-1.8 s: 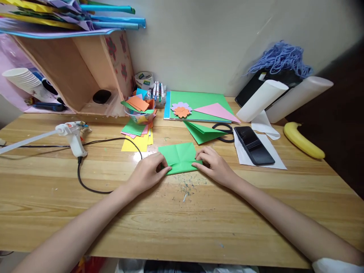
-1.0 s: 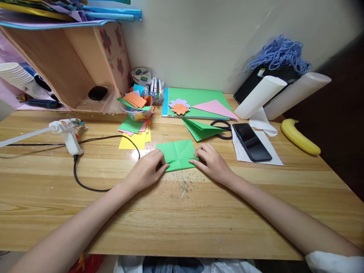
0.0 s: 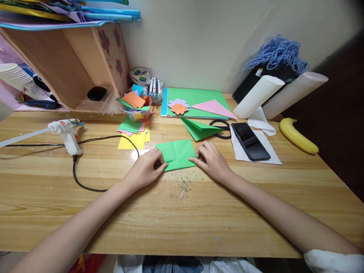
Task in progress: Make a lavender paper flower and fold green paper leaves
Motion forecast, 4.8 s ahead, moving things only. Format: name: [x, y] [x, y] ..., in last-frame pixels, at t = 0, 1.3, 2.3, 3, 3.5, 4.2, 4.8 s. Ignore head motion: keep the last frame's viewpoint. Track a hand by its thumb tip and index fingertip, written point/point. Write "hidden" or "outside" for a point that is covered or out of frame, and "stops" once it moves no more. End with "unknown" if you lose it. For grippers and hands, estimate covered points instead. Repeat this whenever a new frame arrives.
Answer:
left hand: [165, 164]/[162, 166] [170, 179]/[185, 168] [171, 180]/[187, 168] [172, 179]/[187, 170] [171, 177]/[184, 172] [165, 177]/[166, 179] [170, 175]/[171, 166]
right hand: [191, 158]/[198, 158] [193, 156]/[197, 158] [193, 156]/[197, 158] [191, 173]/[184, 171] [191, 172]/[192, 173] unknown

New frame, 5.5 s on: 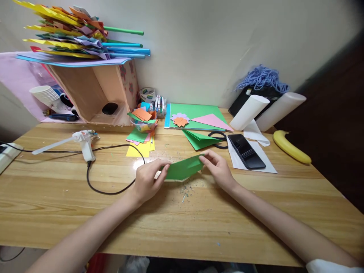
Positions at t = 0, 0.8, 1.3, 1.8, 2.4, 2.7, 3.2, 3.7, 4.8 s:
left hand: [166, 169]/[170, 165] [181, 179]/[184, 162] [182, 178]/[184, 162] [182, 178]/[184, 162] [182, 179]/[187, 160] [182, 180]/[186, 161] [182, 180]/[188, 164] stops
right hand: [201, 158]/[199, 161] [196, 165]/[189, 160] [194, 170]/[187, 166] [194, 171]/[186, 167] [193, 171]/[186, 168] [193, 171]/[186, 168] [194, 171]/[186, 168] [194, 171]/[188, 170] [192, 173]/[188, 170]

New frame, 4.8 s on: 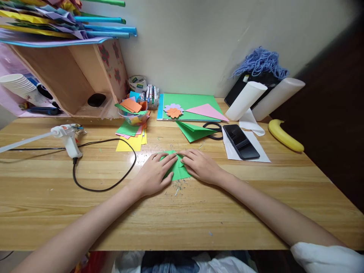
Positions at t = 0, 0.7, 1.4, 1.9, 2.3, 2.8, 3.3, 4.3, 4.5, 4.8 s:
green folded paper sheet: [178, 167] [178, 167] [178, 167] [174, 167] [171, 167] [169, 166] [169, 168] [172, 168] stops
left hand: [173, 173]/[181, 159] [173, 173]/[180, 159] [171, 171]/[176, 162] [165, 161]/[161, 149] [163, 157]/[160, 147] [162, 158]/[162, 148] [164, 161]/[172, 157] [163, 165]/[174, 161] stops
right hand: [185, 166]/[181, 163] [184, 169]/[186, 165] [192, 161]/[186, 159] [186, 166]/[179, 160] [184, 172]/[174, 162] [180, 176]/[172, 161] [183, 172]/[172, 163] [182, 170]/[172, 162] stops

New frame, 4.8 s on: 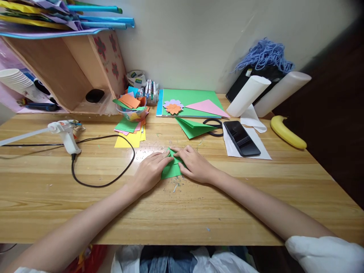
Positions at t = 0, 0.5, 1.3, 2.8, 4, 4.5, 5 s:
green folded paper sheet: [171, 165] [174, 165] [173, 164] [176, 162] [178, 179] [179, 179] [175, 163]
left hand: [162, 163]/[173, 159] [168, 166]/[174, 162] [168, 167]/[175, 162] [172, 153]/[172, 161] [178, 165]/[170, 174] [175, 169]/[180, 172] [169, 157]/[173, 151]
right hand: [180, 165]/[173, 157] [179, 164]/[171, 154] [177, 158]/[170, 149] [179, 151]/[183, 159] [177, 160]/[178, 163] [178, 157]/[182, 161] [178, 161]/[174, 158]

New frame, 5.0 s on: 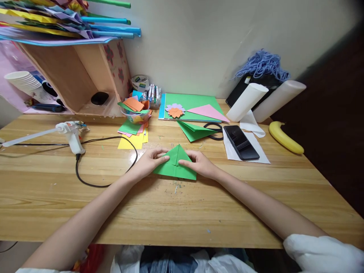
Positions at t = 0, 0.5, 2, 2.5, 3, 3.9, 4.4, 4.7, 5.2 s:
green folded paper sheet: [177, 165] [177, 165] [175, 157] [174, 157] [174, 157] [172, 157] [170, 157] [172, 157] [173, 158]
left hand: [172, 158]/[175, 153] [176, 166]/[176, 161] [170, 159]/[165, 161] [170, 158]/[163, 162] [171, 159]/[162, 162] [168, 160]/[161, 161] [166, 161]/[162, 160] [163, 160]/[171, 157] [175, 163]/[173, 158]
right hand: [179, 163]/[175, 160] [178, 165]/[175, 164] [180, 159]/[185, 162] [180, 158]/[184, 161] [181, 158]/[180, 155] [177, 166]/[174, 153] stops

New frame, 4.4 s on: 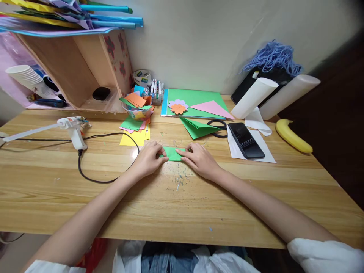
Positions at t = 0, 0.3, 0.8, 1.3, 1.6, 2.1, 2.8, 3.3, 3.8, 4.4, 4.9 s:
green folded paper sheet: [172, 154] [174, 154] [175, 155] [177, 155] [177, 155] [177, 154] [178, 154] [179, 155] [178, 154] [179, 158] [179, 165]
left hand: [168, 158]/[165, 157] [165, 157]/[173, 155] [178, 160]/[176, 155] [178, 160]/[175, 155] [176, 159]/[175, 155] [167, 158]/[174, 154] [163, 158]/[175, 154] [161, 160]/[174, 155] [171, 160]/[175, 156] [177, 153]/[177, 154] [179, 158]/[181, 156]
right hand: [182, 159]/[176, 151] [183, 159]/[177, 152] [183, 159]/[176, 151] [182, 159]/[183, 154] [183, 159]/[184, 155] [184, 158]/[181, 157] [187, 164]/[190, 166] [190, 163]/[196, 167] [186, 163]/[185, 160] [190, 154]/[184, 150] [187, 159]/[185, 159]

